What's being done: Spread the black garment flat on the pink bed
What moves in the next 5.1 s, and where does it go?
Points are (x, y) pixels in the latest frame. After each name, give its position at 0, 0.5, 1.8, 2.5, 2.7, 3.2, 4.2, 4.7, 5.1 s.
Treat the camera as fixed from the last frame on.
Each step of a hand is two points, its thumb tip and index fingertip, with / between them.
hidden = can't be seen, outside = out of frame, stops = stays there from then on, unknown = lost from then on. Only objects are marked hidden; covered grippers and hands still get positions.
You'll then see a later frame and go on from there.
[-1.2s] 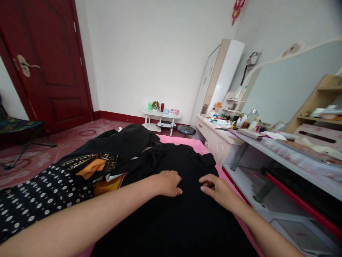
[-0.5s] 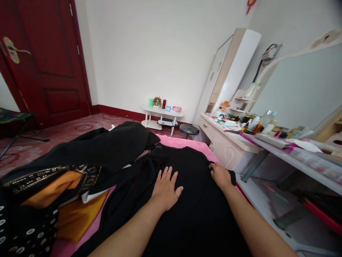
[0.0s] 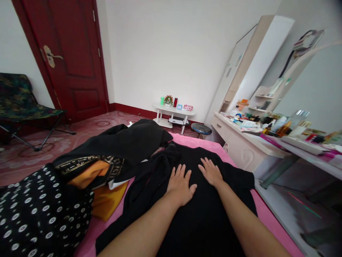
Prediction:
black long-sleeved top: (198, 203) (191, 211) (184, 198) (179, 208) (178, 203) (181, 202) (187, 212) (195, 212) (196, 213)
left hand: (198, 184)/(191, 170) (193, 190)/(190, 178) (164, 149)/(167, 146) (168, 155)/(163, 152) (149, 139)/(147, 135) (170, 161)/(173, 160) unknown
right hand: (200, 164)/(201, 158) (193, 177)/(195, 168) (193, 176)/(194, 168) (194, 176)/(195, 169) (195, 176)/(196, 169) (195, 176)/(195, 169) (198, 179)/(196, 173) (247, 195)/(246, 187) (301, 189)/(286, 179)

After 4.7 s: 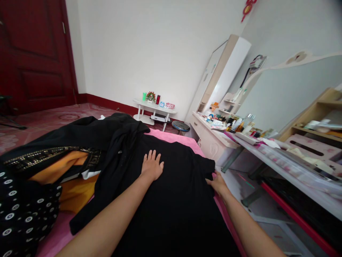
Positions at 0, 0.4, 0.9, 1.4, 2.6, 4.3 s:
black long-sleeved top: (168, 196) (169, 196) (171, 188) (168, 183) (167, 186) (158, 208)
left hand: (163, 162)/(160, 154) (163, 162)/(160, 154) (163, 162)/(160, 154) (162, 159)/(160, 153) (164, 149)/(160, 141) (118, 157)/(119, 155)
right hand: (209, 178)/(209, 171) (240, 168)/(233, 162) (193, 156)/(190, 153) (189, 152)/(191, 152) (189, 151)/(193, 149) (169, 182)/(165, 180)

